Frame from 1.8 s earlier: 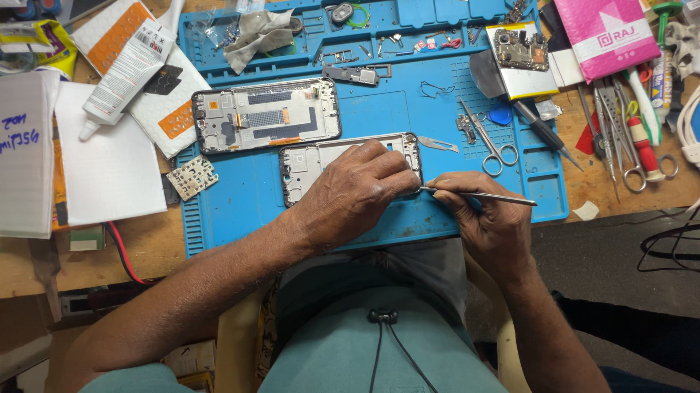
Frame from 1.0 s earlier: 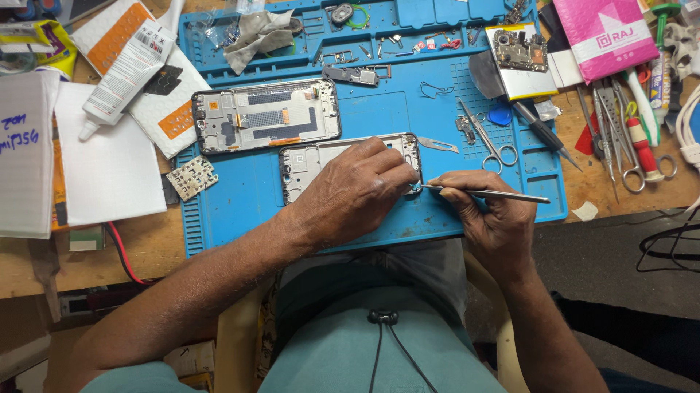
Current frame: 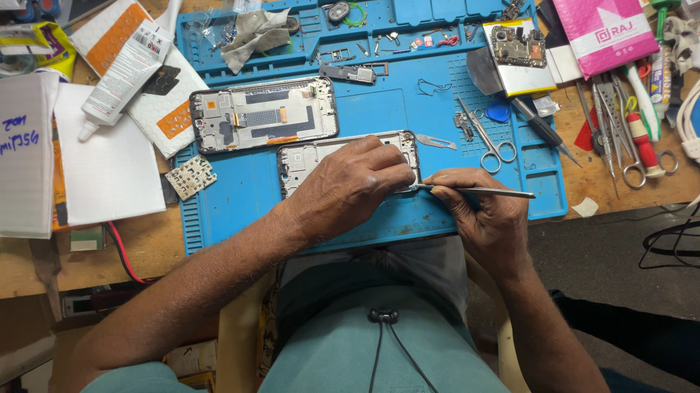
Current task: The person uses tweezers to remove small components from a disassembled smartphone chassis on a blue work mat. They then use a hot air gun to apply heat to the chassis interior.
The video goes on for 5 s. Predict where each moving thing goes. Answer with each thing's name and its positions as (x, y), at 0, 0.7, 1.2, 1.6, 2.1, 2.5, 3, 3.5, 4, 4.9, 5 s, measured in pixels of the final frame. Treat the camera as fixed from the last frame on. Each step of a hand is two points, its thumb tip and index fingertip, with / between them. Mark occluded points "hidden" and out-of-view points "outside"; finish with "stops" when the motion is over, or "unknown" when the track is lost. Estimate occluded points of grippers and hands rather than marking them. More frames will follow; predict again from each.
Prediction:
metal tweezers: (479, 190) (490, 190) (482, 193) (475, 193) (475, 194) (475, 194) (471, 203) (471, 209) (470, 204) (475, 200) (477, 194)
left hand: (391, 185)/(404, 182) (395, 187)/(410, 184) (388, 186)/(408, 179) (388, 185)/(410, 183) (383, 186)/(406, 184) (381, 189)/(404, 188) (384, 194)/(403, 191) (383, 192)/(406, 187) (383, 199)/(400, 196) (387, 182)/(396, 177) (388, 177)/(393, 169)
right hand: (435, 193)/(439, 182) (442, 190)/(446, 181) (435, 194)/(439, 182) (432, 195)/(437, 183) (432, 196)/(435, 184) (433, 197)/(434, 184) (425, 202)/(430, 188) (426, 205)/(429, 192) (426, 201)/(429, 188) (432, 201)/(434, 186) (433, 196)/(437, 182)

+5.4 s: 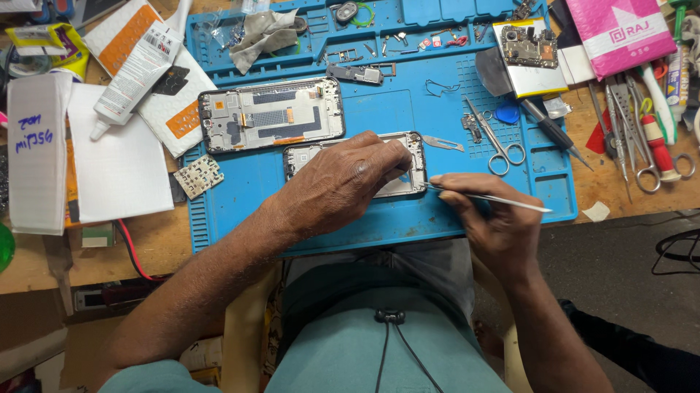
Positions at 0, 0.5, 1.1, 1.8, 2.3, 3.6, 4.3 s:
metal tweezers: (490, 198) (475, 193) (477, 190) (472, 192) (470, 193) (469, 204) (473, 209)
left hand: (395, 177)/(399, 166) (397, 168)/(393, 161) (397, 169)/(393, 163) (398, 169)/(394, 163) (399, 169)/(395, 164) (394, 179)/(400, 168) (391, 183)/(396, 182)
right hand: (443, 197)/(447, 184) (434, 192)/(433, 181) (435, 190)/(435, 177) (431, 190)/(430, 177) (431, 192)/(431, 178) (430, 198)/(430, 187) (429, 204)/(431, 191)

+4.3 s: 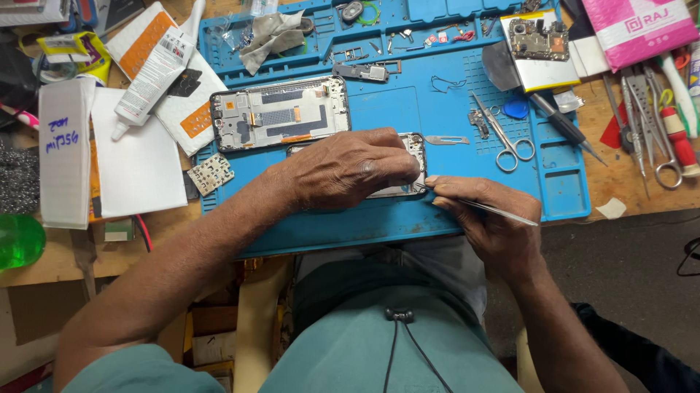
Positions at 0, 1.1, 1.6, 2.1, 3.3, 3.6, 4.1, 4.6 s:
metal tweezers: (482, 206) (489, 206) (490, 204) (496, 195) (492, 196) (489, 207) (472, 228) (476, 234)
left hand: (399, 181)/(405, 180) (401, 182)/(410, 179) (401, 182)/(410, 181) (396, 189)/(410, 188) (398, 202)/(416, 195) (399, 201)/(416, 194) (413, 188)/(417, 179) (416, 185)/(412, 179)
right hand: (437, 202)/(439, 189) (445, 203)/(446, 191) (445, 203)/(446, 191) (452, 197)/(455, 186) (448, 191)/(452, 179) (450, 192)/(452, 182) (447, 205)/(442, 195) (453, 208)/(445, 198)

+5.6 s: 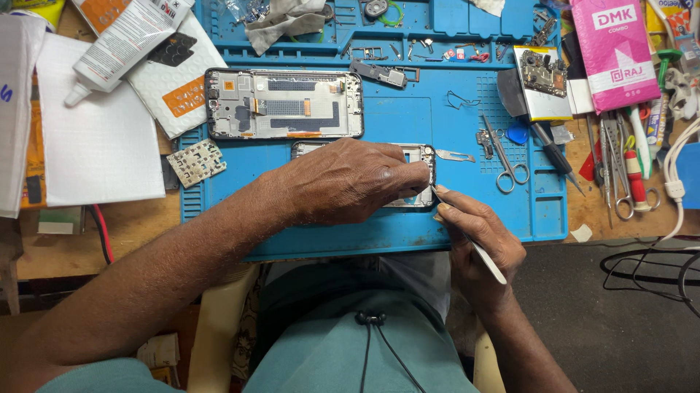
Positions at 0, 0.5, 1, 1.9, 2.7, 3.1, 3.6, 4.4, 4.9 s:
metal tweezers: (471, 240) (470, 238) (474, 234) (499, 230) (563, 177) hidden hidden (591, 192) (591, 192)
small black circuit board: (486, 144) (486, 144) (486, 144) (486, 144) (486, 144) (479, 144) (463, 156) (475, 170) (469, 162)
scalpel blade: (455, 156) (455, 156) (455, 156) (455, 156) (455, 156) (455, 156) (455, 156) (455, 156) (438, 142)
left hand: (412, 196)/(409, 187) (412, 196)/(408, 187) (409, 196)/(408, 187) (408, 192)/(408, 185) (341, 88)/(344, 80) (313, 61)/(324, 50) (413, 132)/(423, 117) (385, 156)/(390, 121) (365, 205)/(381, 137)
right hand: (441, 217)/(443, 210) (442, 215)/(443, 208) (445, 214)/(444, 206) (458, 205)/(460, 196) (514, 186)/(536, 155) (463, 161)/(471, 152) (456, 163)/(457, 157) (463, 172)/(463, 169) (456, 169)/(462, 166)

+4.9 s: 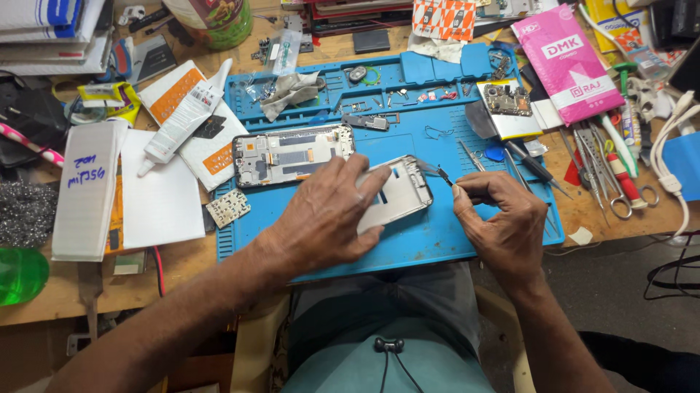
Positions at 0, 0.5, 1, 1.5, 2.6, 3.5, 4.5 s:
silver phone chassis with cutouts: (377, 200) (391, 231) (378, 243) (378, 243) (378, 243) (380, 248) (391, 235)
small black circuit board: (446, 178) (419, 195) (449, 187) (440, 191) (415, 193) stops
left hand: (376, 232)/(381, 171) (400, 272)/(381, 218) (389, 154)/(404, 139) (437, 181)/(430, 182) (402, 166)/(397, 161) (408, 196)/(411, 190) (411, 288)/(393, 214)
right hand: (456, 191)/(461, 187) (433, 207)/(439, 202) (458, 199)/(456, 198) (451, 199)/(445, 198) (438, 202)/(441, 195) (428, 212)/(429, 200) (431, 209)/(426, 195)

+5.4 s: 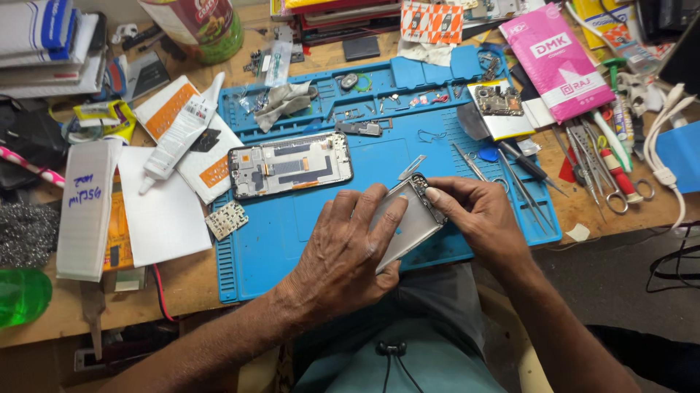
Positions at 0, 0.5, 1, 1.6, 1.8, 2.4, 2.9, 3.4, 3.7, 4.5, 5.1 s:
silver phone chassis with cutouts: (398, 229) (378, 242) (375, 247) (374, 249) (374, 250) (372, 254) (365, 244) (361, 238) stops
small black circuit board: (425, 193) (420, 198) (414, 201) (415, 204) (414, 203) (413, 206) (415, 208) (410, 207) (409, 207) (418, 206) (420, 204)
left hand: (389, 268)/(399, 200) (408, 196)/(402, 191) (406, 197)/(405, 196) (403, 198)/(404, 200) (407, 199)/(404, 201) (408, 202)/(404, 206) (410, 203)/(401, 207) (401, 201)/(404, 206) (401, 204)/(402, 204) (411, 206)/(404, 204) (411, 209)/(405, 209)
right hand: (430, 194)/(421, 182) (424, 200)/(415, 184) (422, 200)/(410, 190) (428, 206)/(416, 191) (426, 207)/(415, 191) (429, 213)/(416, 195) (427, 215)/(412, 197) (425, 225)/(412, 197) (427, 231)/(414, 205) (428, 215)/(428, 200) (433, 214)/(433, 203)

